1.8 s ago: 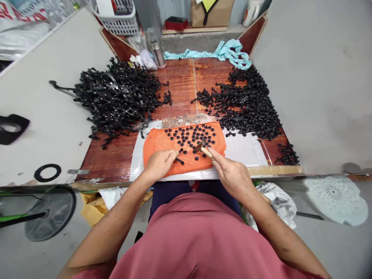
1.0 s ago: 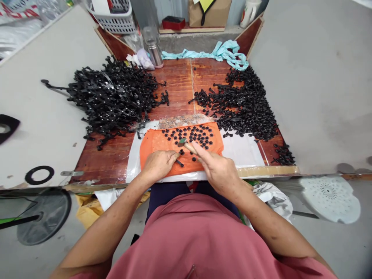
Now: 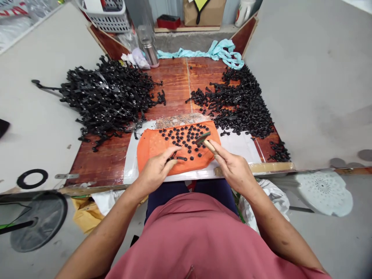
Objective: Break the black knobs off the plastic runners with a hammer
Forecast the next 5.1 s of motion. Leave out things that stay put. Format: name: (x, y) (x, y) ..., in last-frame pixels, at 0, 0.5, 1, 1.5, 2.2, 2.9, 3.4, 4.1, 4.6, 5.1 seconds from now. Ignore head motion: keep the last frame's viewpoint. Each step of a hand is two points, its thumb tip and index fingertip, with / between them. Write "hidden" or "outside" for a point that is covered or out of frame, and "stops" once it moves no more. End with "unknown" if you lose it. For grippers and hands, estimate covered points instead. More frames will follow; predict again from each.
wooden-handled hammer with green head: (214, 150) (217, 166) (216, 167) (216, 167) (207, 163) (208, 162) (216, 161) (208, 165) (204, 161) (203, 161)
black plastic runner with knobs: (176, 157) (185, 158) (185, 158) (186, 157) (186, 157) (175, 168) (166, 152) (158, 146) (163, 145) (163, 145)
left hand: (176, 159)/(179, 149) (185, 159)/(183, 162) (186, 159)/(184, 161) (186, 159)/(184, 161) (187, 159)/(183, 162) (172, 168)/(183, 169) (160, 153)/(163, 146) (154, 134)/(158, 138) (157, 132)/(161, 134) (158, 132)/(161, 135)
right hand: (217, 157)/(209, 141) (222, 174)/(213, 159) (222, 175)/(213, 160) (221, 175)/(212, 160) (216, 169)/(207, 152) (211, 167)/(202, 153) (221, 169)/(213, 152) (212, 170)/(201, 156) (209, 167)/(199, 154) (207, 166)/(198, 153)

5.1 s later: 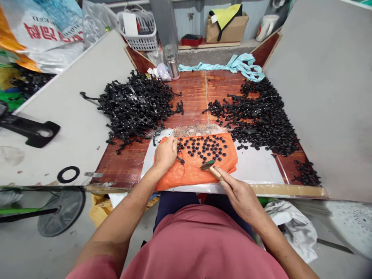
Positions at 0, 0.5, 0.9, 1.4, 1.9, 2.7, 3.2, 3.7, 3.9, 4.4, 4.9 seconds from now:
wooden-handled hammer with green head: (219, 176) (215, 174) (207, 155) (194, 143) (192, 145) (213, 151) (246, 158) (268, 124) (273, 122) (307, 115) (314, 107)
right hand: (223, 182)/(213, 167) (219, 180)/(211, 165) (212, 161)/(204, 147) (197, 151)/(189, 137) (196, 150)/(189, 138) (217, 156)/(211, 142) (246, 162)/(249, 168) (262, 124)/(256, 121) (262, 120)/(262, 120) (292, 101)/(292, 106) (296, 99)/(296, 100)

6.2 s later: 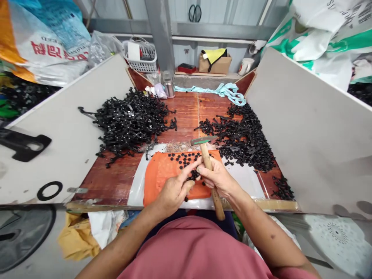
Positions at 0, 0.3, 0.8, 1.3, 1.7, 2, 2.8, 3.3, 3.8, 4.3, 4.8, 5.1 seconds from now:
wooden-handled hammer with green head: (209, 169) (205, 169) (190, 171) (182, 177) (204, 176) (209, 176) (186, 154) (183, 154) (176, 158) (178, 160) stops
black plastic runner with knobs: (192, 177) (181, 186) (166, 190) (170, 193) (158, 160) (163, 159) (164, 162) (165, 162) (160, 156) (164, 167) (165, 180) (171, 182)
left hand: (191, 183)/(196, 164) (184, 177)/(185, 168) (171, 172)/(172, 176) (169, 183)/(172, 179) (157, 152)/(159, 155) (162, 150)/(163, 155) (162, 152)/(162, 152) (163, 153)/(162, 152) (165, 154)/(164, 148) (157, 163)/(159, 155) (168, 174)/(171, 175) (174, 172)/(174, 176)
right hand: (197, 168)/(198, 164) (192, 169)/(192, 166) (180, 177)/(177, 172) (180, 179)/(179, 184) (199, 179)/(196, 176) (205, 181)/(201, 175) (187, 157)/(180, 145) (183, 156)/(173, 147) (171, 163)/(177, 163) (175, 167)/(175, 164) stops

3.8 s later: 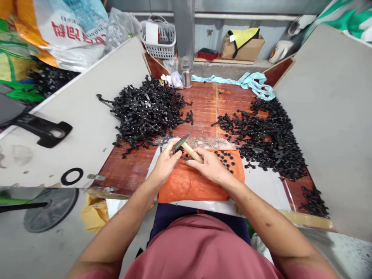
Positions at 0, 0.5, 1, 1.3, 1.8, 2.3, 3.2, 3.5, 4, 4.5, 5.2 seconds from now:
wooden-handled hammer with green head: (196, 157) (198, 159) (200, 160) (202, 160) (214, 161) (222, 172) (206, 162) (207, 163) (200, 162) (204, 163) (210, 171)
black plastic runner with knobs: (178, 153) (182, 164) (184, 179) (190, 183) (179, 155) (183, 156) (181, 157) (181, 157) (182, 160) (182, 162) (185, 162)
left hand: (184, 151)/(182, 144) (175, 160)/(176, 151) (186, 173)/(189, 174) (195, 172)/(192, 175) (178, 155)/(176, 160) (182, 154)/(177, 161) (182, 155)/(178, 162) (182, 156)/(179, 162) (184, 155)/(181, 150) (177, 165)/(180, 154) (180, 166)/(172, 150)
right hand: (190, 161)/(196, 162) (194, 167)/(194, 162) (195, 168)/(196, 161) (197, 168)/(197, 161) (211, 169)/(207, 163) (222, 178)/(216, 172) (201, 160)/(195, 150) (202, 161)/(194, 152) (195, 168)/(198, 168) (196, 165)/(196, 165) (197, 171)/(201, 167)

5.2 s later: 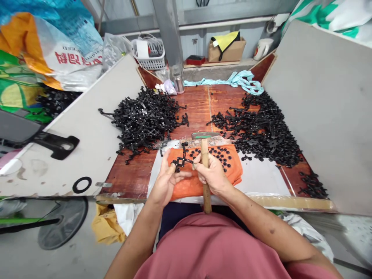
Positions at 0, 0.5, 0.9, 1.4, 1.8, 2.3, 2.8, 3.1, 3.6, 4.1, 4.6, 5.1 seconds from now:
wooden-handled hammer with green head: (205, 164) (204, 167) (204, 166) (222, 157) (219, 158) (203, 145) (203, 149) (203, 150) (208, 149) (273, 124) (291, 129) (231, 163)
black plastic runner with knobs: (183, 159) (183, 161) (187, 166) (181, 148) (182, 149) (180, 149) (181, 149) (181, 149) (182, 149) hidden hidden hidden
black plastic runner with knobs: hidden hidden hidden hidden hidden hidden hidden hidden hidden hidden (280, 124) (219, 164)
left hand: (177, 163)/(170, 150) (172, 165)/(162, 150) (188, 168)/(191, 170) (179, 147)/(180, 152) (180, 148)/(181, 152) (181, 150)/(180, 150) stops
right hand: (193, 165)/(197, 162) (193, 172)/(193, 169) (192, 170)/(195, 164) (218, 163)/(215, 156) (217, 163)/(212, 156) (204, 149)/(197, 138) (199, 149)/(193, 141) (199, 150)/(193, 141) (208, 154)/(204, 146) (270, 126)/(266, 121) (272, 116)/(277, 119) (224, 165)/(226, 166)

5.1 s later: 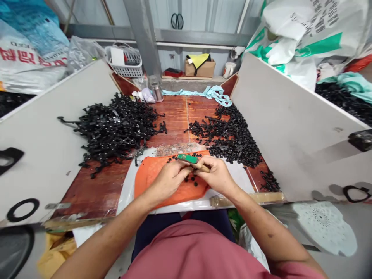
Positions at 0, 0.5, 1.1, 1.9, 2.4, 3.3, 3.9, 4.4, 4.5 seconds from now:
wooden-handled hammer with green head: (201, 167) (196, 194) (195, 195) (185, 168) (195, 166) (195, 175) (186, 175) (186, 182) (191, 180)
black plastic runner with knobs: (190, 168) (165, 176) (168, 176) (168, 177) (164, 173) (170, 175) (164, 173) (171, 182) (171, 178)
left hand: (189, 167)/(193, 169) (162, 171)/(158, 182) (166, 172)/(160, 181) (166, 170)/(163, 181) (164, 175)/(167, 165) (170, 176)/(169, 178) (166, 173)/(168, 172) (168, 174)/(166, 171) (163, 176)/(163, 170)
right hand: (195, 169)/(197, 170) (198, 196)/(189, 187) (195, 198)/(186, 188) (186, 171)/(178, 159) (195, 170)/(189, 156) (197, 180)/(190, 166) (190, 179)/(184, 167) (179, 189)/(177, 185) (180, 186)/(180, 183)

